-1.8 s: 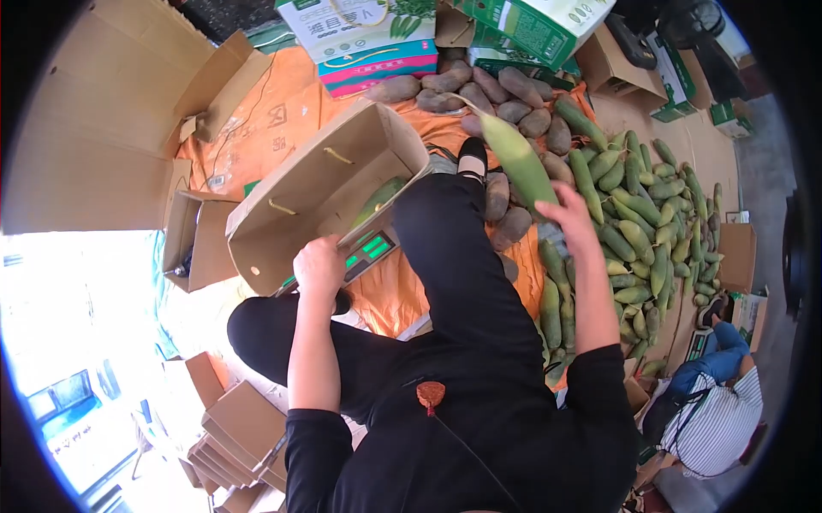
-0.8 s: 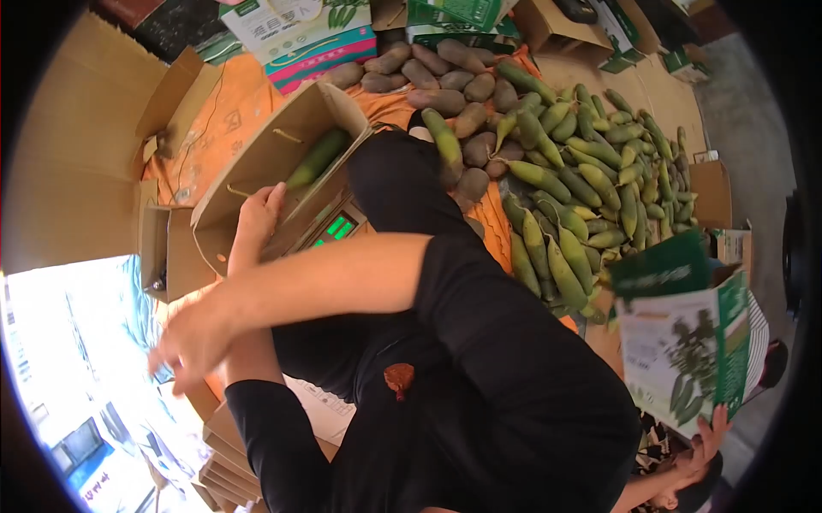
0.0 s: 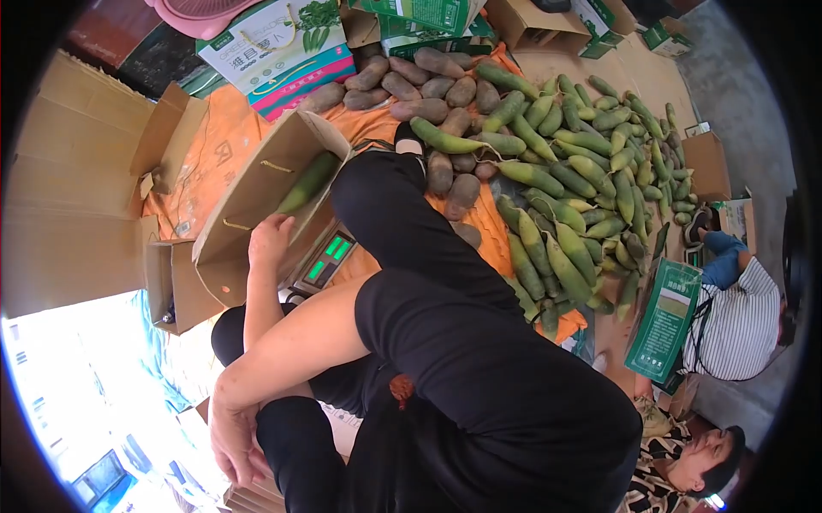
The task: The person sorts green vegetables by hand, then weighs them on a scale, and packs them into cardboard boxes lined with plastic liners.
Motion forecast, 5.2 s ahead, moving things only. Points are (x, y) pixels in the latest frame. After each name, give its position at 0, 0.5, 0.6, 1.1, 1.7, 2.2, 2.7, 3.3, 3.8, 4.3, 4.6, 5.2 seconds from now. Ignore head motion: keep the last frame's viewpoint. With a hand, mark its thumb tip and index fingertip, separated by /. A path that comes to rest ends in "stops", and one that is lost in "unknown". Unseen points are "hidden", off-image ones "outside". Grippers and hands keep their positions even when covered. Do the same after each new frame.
left hand: (291, 220)/(284, 220) (293, 219)/(283, 215) (292, 221)/(282, 216) (294, 220)/(283, 215) (294, 220)/(284, 215) (291, 220)/(282, 219) (292, 220)/(281, 222) (284, 217)/(273, 215) (278, 218)/(270, 205) (297, 255)/(279, 231) (292, 258)/(287, 248) (290, 254)/(287, 247)
right hand: (251, 488)/(254, 487) (263, 479)/(245, 491) (273, 476)/(256, 487) (264, 500)/(261, 485) (253, 500)/(249, 479) (250, 499)/(230, 478) (218, 490)/(202, 469) (229, 374)/(226, 356) (215, 341)/(210, 340) (460, 132)/(462, 125) (455, 151)/(455, 133) (451, 153)/(456, 135)

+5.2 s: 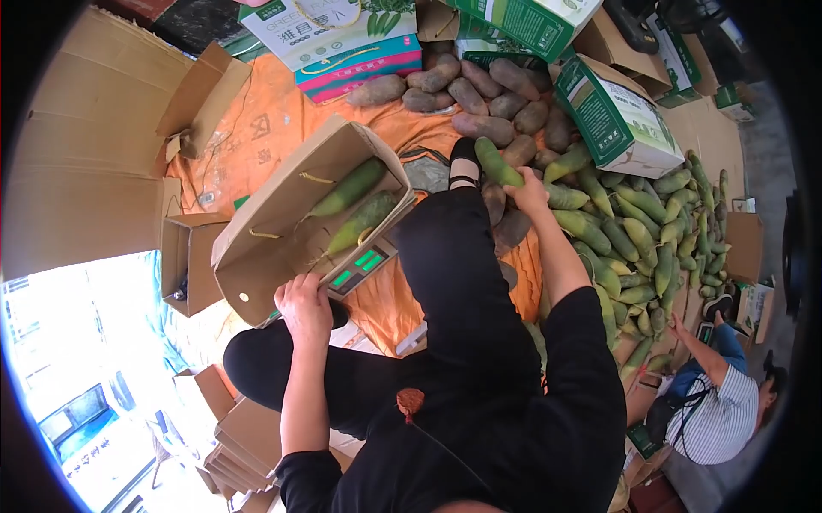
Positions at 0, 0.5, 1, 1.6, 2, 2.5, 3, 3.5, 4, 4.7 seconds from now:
open cardboard box with yellow cord handles: (312, 218) (312, 234) (314, 228) (316, 228) (320, 227) (319, 227) (311, 222) (305, 224) (297, 232) (312, 230)
long curved green radish: (498, 164) (382, 130) (288, 255) hidden hidden hidden (326, 259) stops
tapered green radish: hidden hidden hidden hidden hidden hidden hidden (569, 247) (400, 141) (302, 229)
right hand: (511, 192)/(521, 173) (437, 201)/(431, 129) (301, 275)/(291, 260) (269, 260)/(264, 250) (470, 165)/(465, 129) (558, 279)/(570, 261) (560, 284)/(562, 274) (563, 256)/(576, 236) (368, 188)/(393, 132) (467, 166)/(463, 148)

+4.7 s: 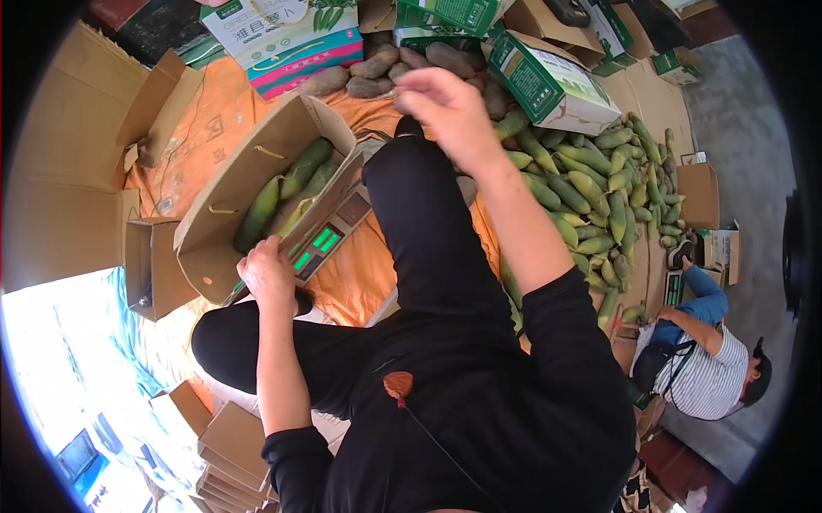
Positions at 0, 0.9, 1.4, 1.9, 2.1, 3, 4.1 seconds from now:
short thick green radish: (516, 159) (516, 159) (508, 153) (417, 54) (284, 118) (295, 193) (295, 193)
large pale green radish: (569, 266) (569, 266) (569, 266) (569, 266) (569, 266) (569, 266) (549, 220)
right hand: (404, 97)/(399, 86) (482, 173)/(486, 147) (499, 152)/(510, 139) (448, 35)/(441, 22) (294, 88)/(296, 77) (480, 251)/(481, 247) (536, 231)/(537, 236)

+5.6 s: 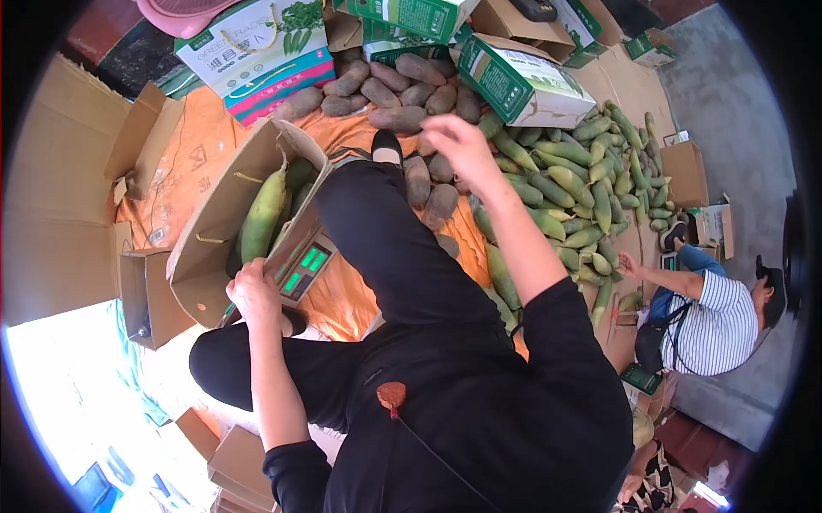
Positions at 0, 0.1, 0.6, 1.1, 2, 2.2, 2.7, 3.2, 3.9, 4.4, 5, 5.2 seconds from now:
plump green radish: (521, 191) (521, 191) (521, 191) (521, 191) (521, 191) (521, 191) (517, 192) (512, 189) (479, 133) (284, 128) (292, 209) (292, 209)
left hand: (265, 274)/(264, 265) (267, 274)/(266, 264) (268, 271)/(263, 263) (235, 262)/(232, 259) (229, 262)/(229, 259) (228, 262)/(229, 259) (225, 263)/(228, 261) (226, 261)/(227, 258) (232, 260)/(231, 258) (228, 266)/(227, 265) stops
right hand: (428, 139)/(422, 132) (463, 190)/(462, 187) (457, 262)/(455, 262) (448, 251)/(448, 250) (457, 238)/(455, 238) (463, 226)/(463, 226) (475, 187)/(474, 172) (474, 196)/(474, 191) (507, 101)/(500, 112) (251, 88)/(247, 103) (264, 122)/(265, 116) (270, 121)/(271, 116)

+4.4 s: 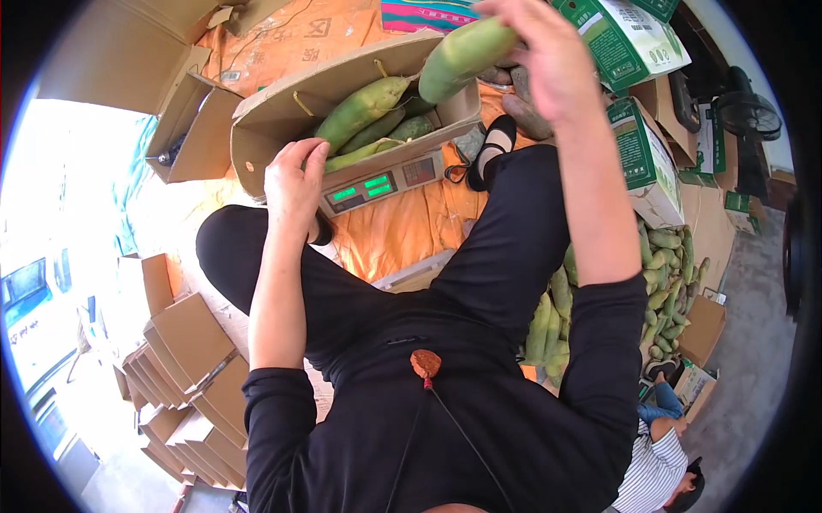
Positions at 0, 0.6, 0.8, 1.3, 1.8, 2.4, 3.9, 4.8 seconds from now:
plump green radish: (465, 58) (404, 128) stops
left hand: (324, 145)/(321, 143) (317, 142)/(315, 139) (316, 142)/(316, 138) (303, 138)/(303, 131) (225, 147)/(203, 145) (247, 148)/(249, 150) (245, 156)/(247, 154) (223, 152)/(226, 155)
right hand: (509, 6)/(491, 14) (470, 40)/(468, 35) (475, 43)/(472, 40) (480, 45)/(481, 40) (462, 66)/(466, 59) (452, 68)/(453, 68) (465, 78)/(463, 73) (455, 66)/(449, 67)

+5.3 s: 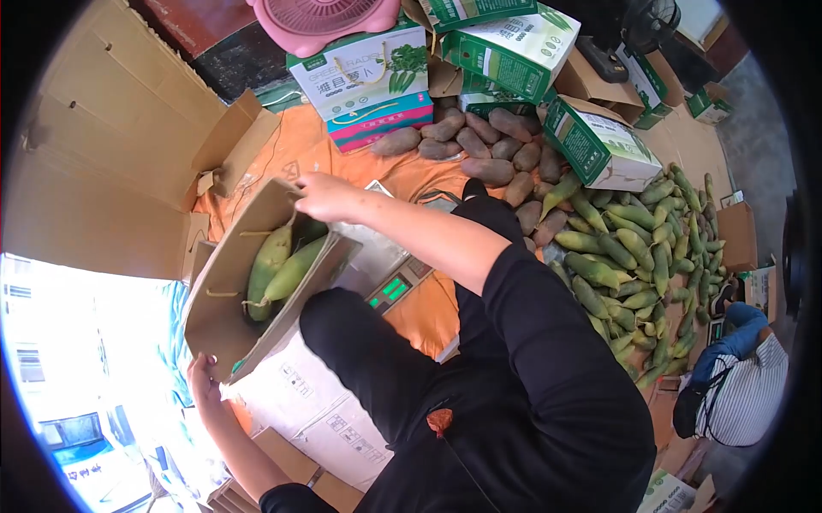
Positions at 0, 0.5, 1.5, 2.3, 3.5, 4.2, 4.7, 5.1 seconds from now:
open cardboard box with yellow cord handles: (266, 278) (269, 411) (339, 444) (339, 444) (339, 444) (339, 444) hidden hidden
green and white printed carton: (601, 144) (601, 144) (601, 144) (599, 148) (595, 149) (587, 146) (593, 155) (587, 160)
left hand: (200, 352)/(205, 356) (240, 468)/(244, 470) (257, 484)/(251, 483) (310, 308)/(303, 290) (324, 293)/(321, 271) (315, 292)/(309, 271) (317, 288)/(311, 266) (308, 302)/(302, 281)
right hand: (298, 204)/(297, 193) (277, 369)/(268, 355) (370, 187)/(362, 172) (598, 192)/(601, 170) (629, 206)/(635, 193) (552, 129)/(548, 117) (585, 183)/(586, 183) (610, 210)/(609, 212)

